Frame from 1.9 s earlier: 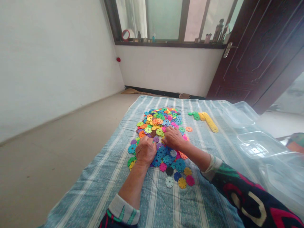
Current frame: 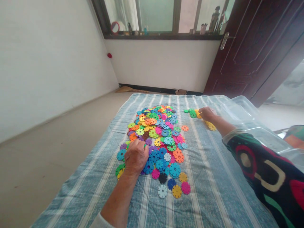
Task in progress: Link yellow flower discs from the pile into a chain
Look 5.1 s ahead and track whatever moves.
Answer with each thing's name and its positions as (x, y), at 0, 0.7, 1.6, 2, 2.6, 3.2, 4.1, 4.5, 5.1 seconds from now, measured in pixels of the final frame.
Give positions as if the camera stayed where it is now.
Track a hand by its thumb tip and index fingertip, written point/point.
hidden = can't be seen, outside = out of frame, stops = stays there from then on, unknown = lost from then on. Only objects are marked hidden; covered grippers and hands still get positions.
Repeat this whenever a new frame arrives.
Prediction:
yellow flower disc: hidden hidden (152, 131) (154, 129) (199, 114) (198, 115) hidden hidden hidden
left hand: (146, 145)/(145, 148) (146, 146)/(145, 148) (147, 146)/(146, 148) (146, 146)/(146, 148) (146, 145)/(145, 148) (146, 145)/(145, 148) (151, 147)/(154, 145) (153, 148)/(153, 149) (152, 148)/(152, 149)
right hand: (200, 114)/(199, 115) (153, 140)/(153, 135) (151, 141)/(154, 139) (157, 129)/(157, 133) (200, 114)/(198, 115) (199, 116)/(197, 116) (157, 143)/(158, 143) (159, 144)/(162, 144) (158, 143)/(160, 141)

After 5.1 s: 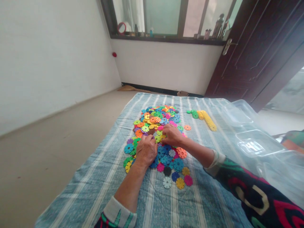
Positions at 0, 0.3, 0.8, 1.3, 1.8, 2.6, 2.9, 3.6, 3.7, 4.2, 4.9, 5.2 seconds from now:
yellow flower disc: (163, 136) (163, 137) (164, 139) (187, 123) (214, 125) (214, 126) (214, 126) (214, 129) stops
yellow flower disc: hidden hidden hidden hidden hidden hidden hidden hidden hidden (164, 136) (172, 128) (201, 115)
right hand: (162, 140)/(163, 138) (164, 135)/(163, 137) (165, 136)/(163, 137) (185, 122)/(184, 123) (214, 123)/(212, 124) (214, 128)/(212, 123) (213, 128)/(211, 125) (166, 143)/(165, 138) (165, 142)/(166, 138) (161, 136)/(164, 137) (173, 126)/(171, 127) (202, 115)/(200, 116)

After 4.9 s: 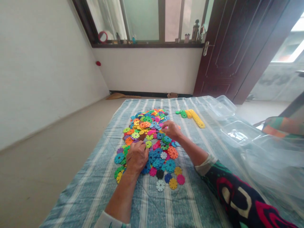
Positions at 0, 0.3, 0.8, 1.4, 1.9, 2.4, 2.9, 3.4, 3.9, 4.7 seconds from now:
yellow flower disc: (162, 131) (189, 115) (190, 115) hidden hidden hidden hidden hidden hidden hidden
yellow flower disc: hidden hidden hidden hidden hidden hidden hidden (141, 135) (147, 131) hidden
right hand: (163, 129)/(161, 131) (190, 115)/(188, 115) (191, 116)/(189, 116) (187, 117)/(187, 119) (158, 133)/(157, 131) (151, 137)/(153, 133) (151, 141)/(155, 143) (141, 137)/(142, 137) (147, 128)/(148, 133) unknown

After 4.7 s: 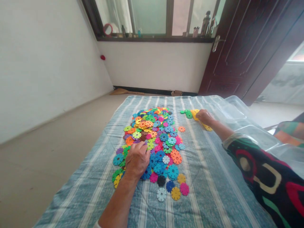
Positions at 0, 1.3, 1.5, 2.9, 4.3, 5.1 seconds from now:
yellow flower disc: hidden (148, 130) (149, 130) (197, 117) hidden hidden
yellow flower disc: hidden hidden hidden hidden (147, 127) (180, 117)

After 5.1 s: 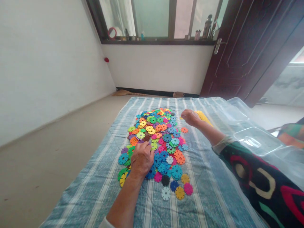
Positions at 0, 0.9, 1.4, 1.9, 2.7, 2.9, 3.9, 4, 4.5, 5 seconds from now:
yellow flower disc: (183, 118) (200, 118) hidden hidden hidden hidden hidden hidden hidden hidden
left hand: (152, 149)/(152, 150) (152, 149)/(152, 149) (152, 148)/(152, 149) (151, 149)/(152, 148) (159, 153)/(160, 156) (160, 151)/(161, 154) (150, 134)/(151, 133) (150, 133)/(150, 133) (151, 131)/(150, 133) (153, 129)/(154, 129)
right hand: (182, 116)/(182, 120) (201, 118)/(198, 118) (212, 124)/(211, 119) (209, 139)/(211, 131) (212, 140)/(211, 134) (212, 140)/(210, 135) (211, 139)/(209, 134) stops

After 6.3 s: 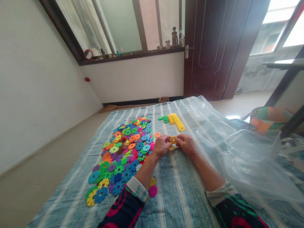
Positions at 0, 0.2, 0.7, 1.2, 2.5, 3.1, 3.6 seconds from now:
yellow flower disc: (173, 140) (174, 139) (175, 137) (180, 131) (182, 130) stops
small yellow flower disc: (171, 148) (171, 148) (171, 148) (171, 148) (171, 148) (171, 148) (163, 148)
left hand: (170, 144)/(173, 140) (167, 145)/(170, 141) (173, 139)/(174, 139) (179, 131)/(180, 132) (179, 131)/(180, 131) (164, 141)/(165, 143) (163, 150)/(163, 150)
right hand: (175, 138)/(175, 141) (176, 137)/(177, 140) (176, 136)/(176, 139) (190, 133)/(188, 130) (183, 136)/(183, 130) (185, 137)/(184, 130) (186, 136)/(185, 130)

